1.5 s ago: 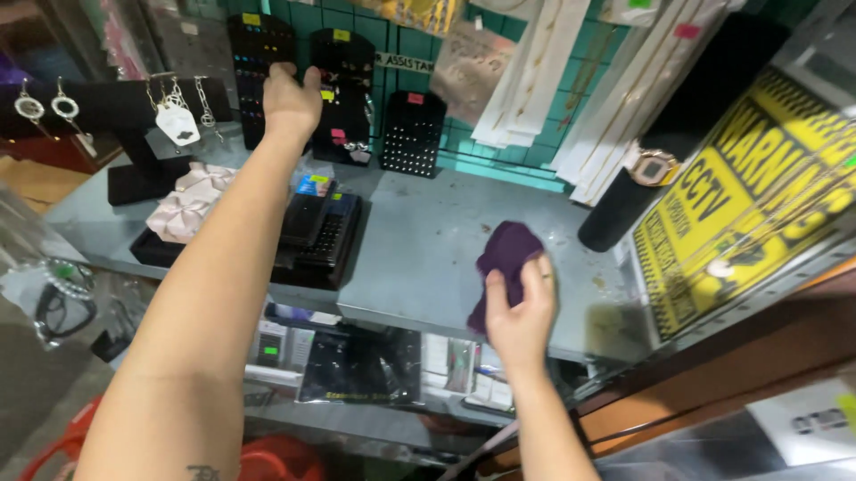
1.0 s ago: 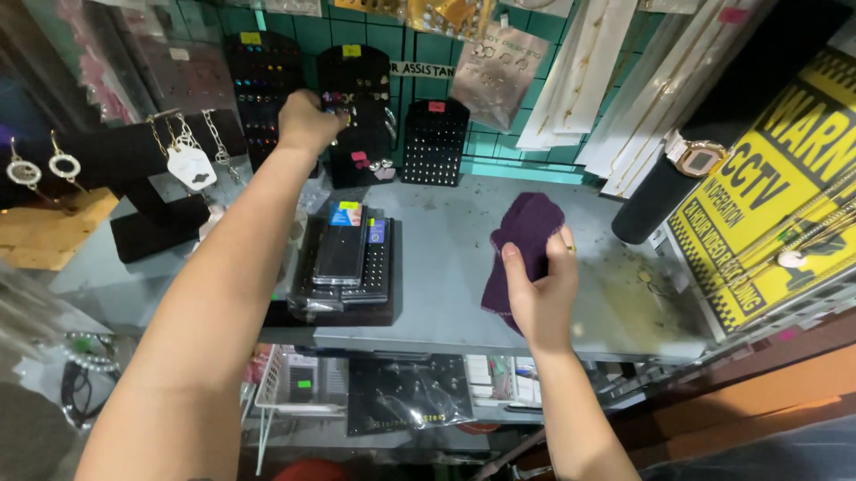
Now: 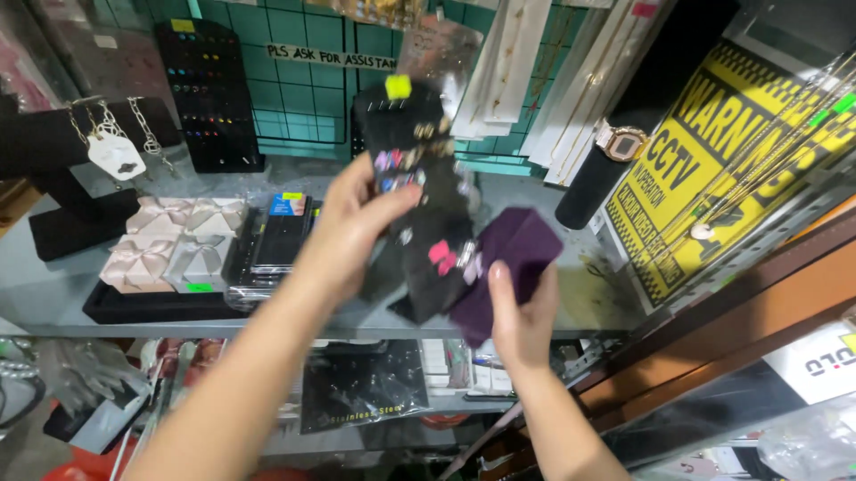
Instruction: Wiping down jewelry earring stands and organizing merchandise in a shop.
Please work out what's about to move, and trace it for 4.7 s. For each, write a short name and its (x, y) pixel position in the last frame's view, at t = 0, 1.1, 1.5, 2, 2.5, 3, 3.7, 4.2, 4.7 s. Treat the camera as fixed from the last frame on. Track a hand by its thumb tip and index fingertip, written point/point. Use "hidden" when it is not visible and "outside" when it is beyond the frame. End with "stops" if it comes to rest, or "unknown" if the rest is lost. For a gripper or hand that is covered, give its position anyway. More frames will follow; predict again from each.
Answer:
black earring display stand with mixed earrings: (417, 198) (417, 269) (451, 308) (457, 314) (457, 308) (459, 301) (443, 282) (460, 290) (464, 333)
purple cloth: (508, 265) (589, 252) (507, 234) (536, 239) (496, 276) (484, 268) (490, 261) (516, 261) (545, 301)
left hand: (419, 196)/(420, 162) (335, 229)/(449, 214) (399, 267)/(489, 281) (408, 279)/(489, 289) (429, 282)/(469, 248) (418, 275)/(468, 263) (397, 256)/(464, 261) (404, 252)/(471, 256) (399, 291)/(490, 285)
right hand: (497, 266)/(517, 236) (579, 251)/(611, 217) (531, 265)/(505, 246) (526, 268)/(534, 263) (507, 308)/(492, 288) (500, 302)/(486, 276) (505, 295)/(481, 267) (530, 289)/(516, 264) (568, 333)/(561, 309)

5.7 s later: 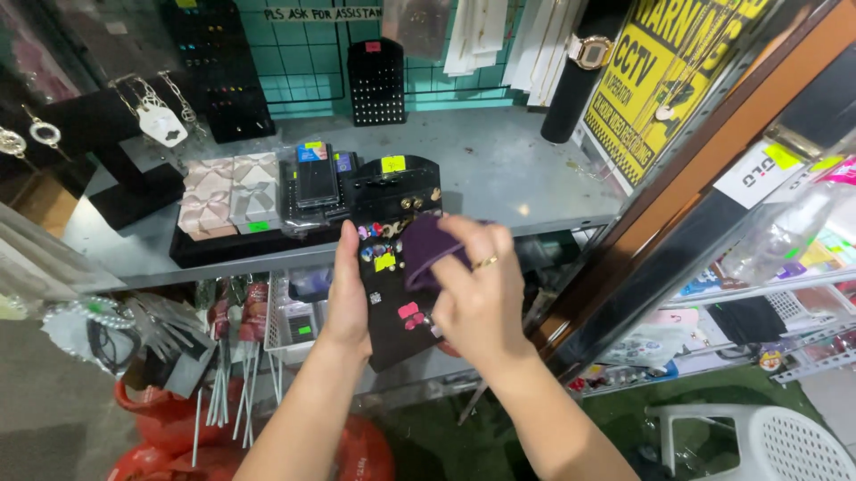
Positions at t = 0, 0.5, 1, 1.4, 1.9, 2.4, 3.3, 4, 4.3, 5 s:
black earring display stand with mixed earrings: (396, 259) (470, 218) (527, 188) (522, 178) (505, 199) (499, 191) (486, 195) (508, 215) (539, 193) (522, 210)
purple cloth: (431, 249) (510, 214) (537, 230) (527, 221) (549, 196) (509, 235) (507, 270) (554, 309) (569, 293) (564, 295)
left hand: (345, 225)/(413, 219) (421, 175)/(495, 176) (487, 155)/(556, 151) (480, 150)/(555, 154) (460, 163)/(523, 159) (455, 159)/(530, 152) (429, 172)/(507, 143) (464, 186)/(506, 178) (487, 242)/(483, 213) (486, 254)/(480, 237)
right hand: (451, 280)/(432, 254) (524, 254)/(513, 231) (560, 255)/(549, 233) (557, 245)/(544, 223) (563, 223)/(551, 200) (538, 255)/(523, 230) (534, 296)/(523, 278) (538, 264)/(536, 271) (557, 256)/(550, 256) (544, 268)/(543, 268)

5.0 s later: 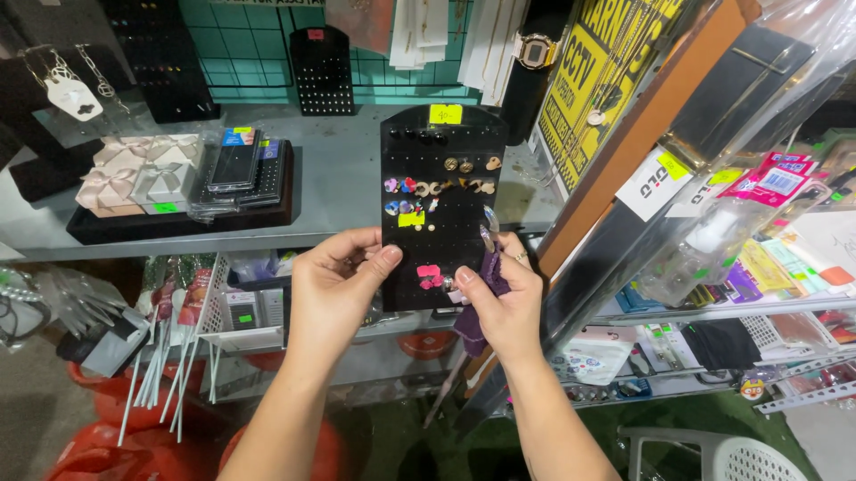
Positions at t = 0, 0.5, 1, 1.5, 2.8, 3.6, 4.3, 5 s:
black earring display stand with mixed earrings: (439, 208) (440, 209) (408, 221) (399, 214) (367, 200) (388, 206) (382, 191) (421, 215)
purple cloth: (479, 302) (480, 302) (477, 298) (491, 290) (441, 276) (449, 234) (503, 245) (471, 209)
left hand: (395, 251)/(393, 234) (397, 249)/(393, 240) (404, 242)/(431, 232) (395, 237)/(420, 216) (341, 212)/(420, 191) (367, 241)/(425, 205) (361, 217)/(419, 188) (421, 244)/(433, 226)
right hand: (459, 272)/(460, 272) (461, 271)/(459, 272) (453, 271)/(457, 257) (490, 243)/(488, 243) (442, 312)/(434, 293) (457, 269)/(447, 252) (503, 268)/(498, 253) (475, 235)/(471, 217)

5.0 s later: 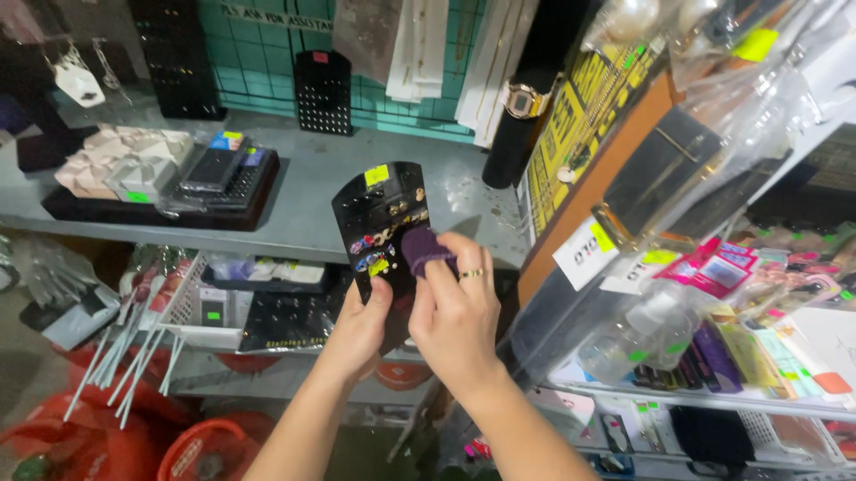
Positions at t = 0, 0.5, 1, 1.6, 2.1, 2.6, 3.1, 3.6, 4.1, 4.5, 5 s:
black earring display stand with mixed earrings: (388, 247) (225, 102) (151, 39) (112, 28) (115, 34) (175, 36) (234, 60) (278, 78) stops
purple cloth: (425, 251) (401, 222) (325, 174) (308, 145) (299, 129) (312, 174) (321, 177) (354, 189) (350, 188) (348, 190) (363, 173)
left hand: (379, 277)/(402, 259) (243, 104)/(227, 75) (185, 51)/(162, 18) (148, 50)/(128, 20) (147, 57)/(127, 25) (199, 67)/(186, 40) (239, 71)/(230, 48) (271, 88)/(276, 76) (273, 95)/(273, 85) (273, 94)/(276, 90) (269, 89)/(267, 81)
right hand: (426, 278)/(424, 259) (397, 221)/(403, 214) (310, 143)/(315, 120) (246, 160)/(237, 133) (239, 151)/(239, 126) (279, 160)/(272, 156) (311, 160)/(302, 152) (357, 175)/(350, 166) (354, 174)/(347, 166) (352, 176)/(347, 168) (370, 154)/(370, 138)

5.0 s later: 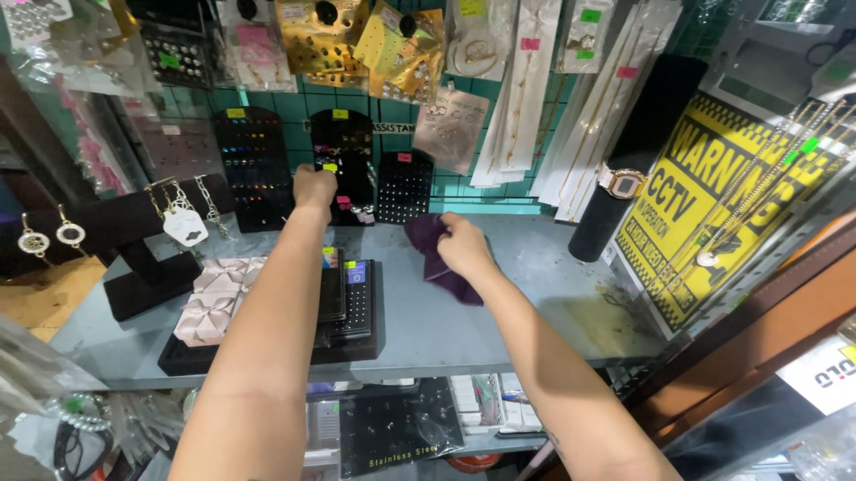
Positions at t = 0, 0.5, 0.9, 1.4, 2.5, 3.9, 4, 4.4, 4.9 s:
black earring display stand with mixed earrings: (344, 167) (340, 165) (320, 157) stops
purple cloth: (439, 254) (434, 255) (446, 226) (375, 3) (404, 86) (388, 85) (389, 86) (445, 82) (468, 69)
bunch of gold earring packets with rhinestones: (403, 53) (403, 53) (395, 44) hidden (411, 36) (398, 30) (395, 31) (406, 42) (411, 48)
left hand: (324, 177)/(319, 167) (320, 172)/(300, 159) (367, 100)/(356, 87) (335, 55)/(364, 75) (380, 50)/(384, 47) (360, 72)/(375, 73) (359, 71)/(374, 71) (393, 83)/(387, 70) (367, 74)/(375, 80)
right hand: (446, 235)/(440, 217) (420, 238)/(434, 222) (467, 176)/(446, 173) (390, 53)/(376, 8) (418, 133)/(401, 112) (396, 121)/(381, 91) (400, 122)/(384, 93) (447, 119)/(443, 93) (463, 114)/(461, 84)

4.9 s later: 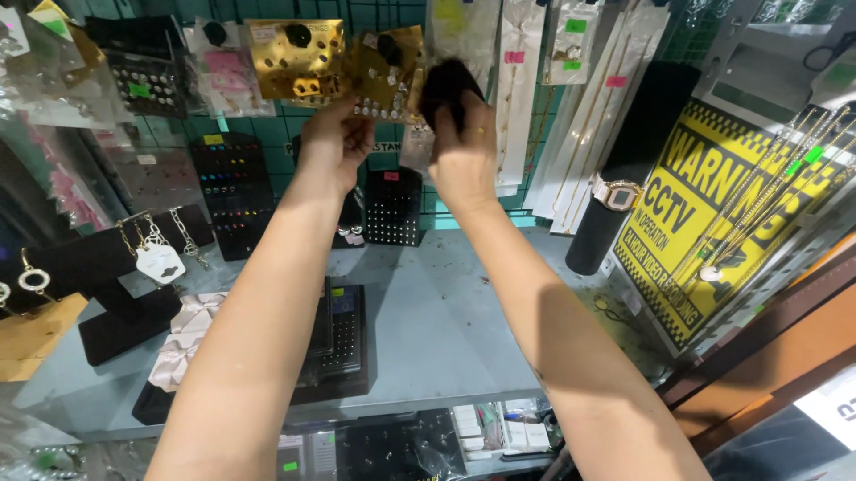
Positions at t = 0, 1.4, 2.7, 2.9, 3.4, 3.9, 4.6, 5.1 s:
purple cloth: (448, 91) (426, 145) (412, 141) (391, 196) (303, 57) (294, 104) (421, 275) (433, 303)
bunch of shiny gold stud earring cards: (297, 60) (297, 60) (297, 60) (297, 60) (279, 44) (286, 47) (293, 93) (293, 93)
left hand: (348, 99)/(357, 104) (353, 100)/(368, 105) (342, 105)/(356, 110) (339, 115)/(335, 122) (249, 79)/(260, 71) (267, 86)/(284, 75) (285, 170)/(280, 163) (295, 279)/(262, 246)
right hand: (446, 135)/(442, 106) (429, 176)/(417, 157) (409, 171)/(401, 152) (406, 218)/(395, 202) (328, 111)/(312, 78) (308, 141)/(296, 116) (422, 267)/(404, 249) (436, 297)/(410, 285)

